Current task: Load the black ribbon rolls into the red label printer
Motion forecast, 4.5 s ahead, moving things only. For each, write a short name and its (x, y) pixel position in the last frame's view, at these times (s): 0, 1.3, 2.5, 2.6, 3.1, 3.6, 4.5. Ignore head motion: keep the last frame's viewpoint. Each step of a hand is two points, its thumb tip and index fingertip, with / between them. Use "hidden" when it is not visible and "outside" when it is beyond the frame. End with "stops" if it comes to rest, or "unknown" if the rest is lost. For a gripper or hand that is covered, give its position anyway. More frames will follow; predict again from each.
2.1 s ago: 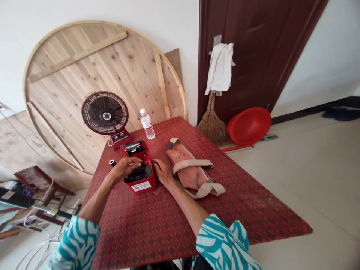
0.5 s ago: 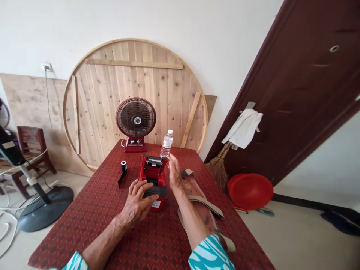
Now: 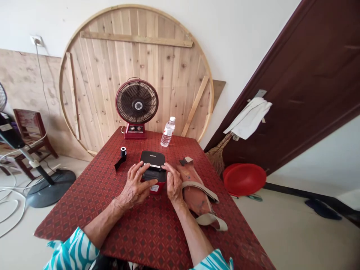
left hand: (149, 185)/(157, 182) (134, 171)/(136, 162) (139, 171)/(138, 162) (139, 171)/(138, 163) (140, 168)/(140, 160) (151, 170)/(154, 169) (152, 168)/(158, 163)

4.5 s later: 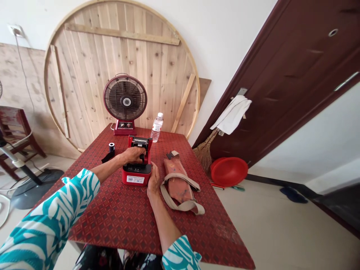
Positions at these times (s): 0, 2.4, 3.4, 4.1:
black ribbon roll: (139, 157) (124, 144) stops
black ribbon roll: (112, 148) (112, 148) (112, 147) (138, 153)
left hand: (139, 162)/(145, 157) (122, 145)/(128, 143) (114, 149)/(115, 145) (137, 157)/(141, 152)

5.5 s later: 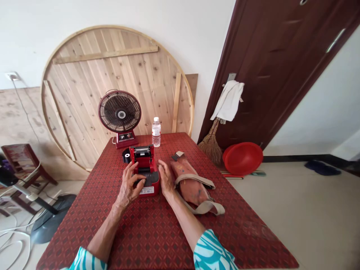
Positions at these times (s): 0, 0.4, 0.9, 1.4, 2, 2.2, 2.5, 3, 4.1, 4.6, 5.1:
left hand: (142, 179)/(145, 178) (143, 180)/(142, 172) (141, 180)/(134, 165) (138, 180)/(135, 167) (128, 175)/(129, 165) (130, 174)/(128, 164) (126, 171)/(128, 164) (131, 174)/(130, 164) (132, 175)/(131, 165) (145, 169)/(149, 171) (146, 170)/(149, 166)
right hand: (160, 164)/(157, 159) (159, 152)/(155, 148) (160, 168)/(154, 163) (160, 171)/(153, 166) (161, 171)/(154, 165) (161, 171)/(154, 165) (162, 170)/(158, 163) (162, 169)/(159, 165) (162, 169)/(159, 165) (160, 169)/(157, 166) (160, 169)/(156, 165)

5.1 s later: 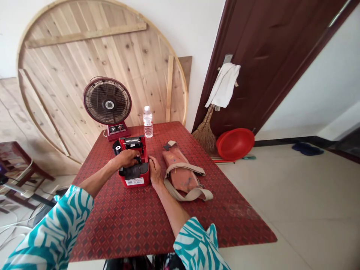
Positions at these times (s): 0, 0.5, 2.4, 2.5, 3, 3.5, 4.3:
black ribbon roll: (118, 149) (118, 149) (130, 157) (133, 160) (136, 163) (137, 165) (135, 162)
black ribbon roll: (136, 159) (106, 161) hidden hidden hidden hidden hidden
left hand: (137, 162)/(140, 158) (109, 162)/(107, 157) (122, 157)/(123, 160) (125, 159)/(126, 160) (130, 165)/(130, 162) (128, 156)/(135, 164) (134, 161)/(136, 154)
right hand: (151, 160)/(147, 157) (150, 161)/(147, 158) (150, 161)/(146, 158) (150, 161)/(146, 158) (156, 159)/(150, 153) (144, 168)/(140, 160) (152, 162)/(143, 165)

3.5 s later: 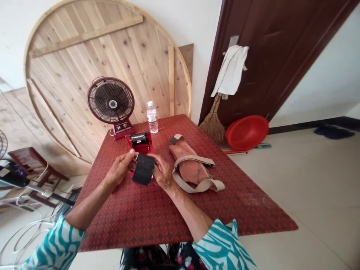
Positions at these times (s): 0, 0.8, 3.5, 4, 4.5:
left hand: (135, 152)/(142, 160) (141, 157)/(142, 150) (131, 153)/(131, 149) stops
right hand: (151, 163)/(147, 156) (159, 156)/(150, 160) unknown

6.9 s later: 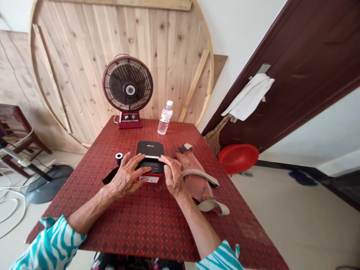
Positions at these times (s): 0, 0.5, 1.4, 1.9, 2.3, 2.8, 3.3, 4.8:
black ribbon roll: (149, 158) (149, 158) (149, 158) (149, 158) (149, 158) (150, 157) (151, 154) (119, 161)
left hand: (145, 178)/(150, 169) (131, 162)/(131, 151) (139, 163)/(137, 158) (139, 163)/(135, 158) (142, 155)/(141, 151) (147, 160)/(152, 159) (150, 158)/(156, 153) (121, 164)/(120, 158)

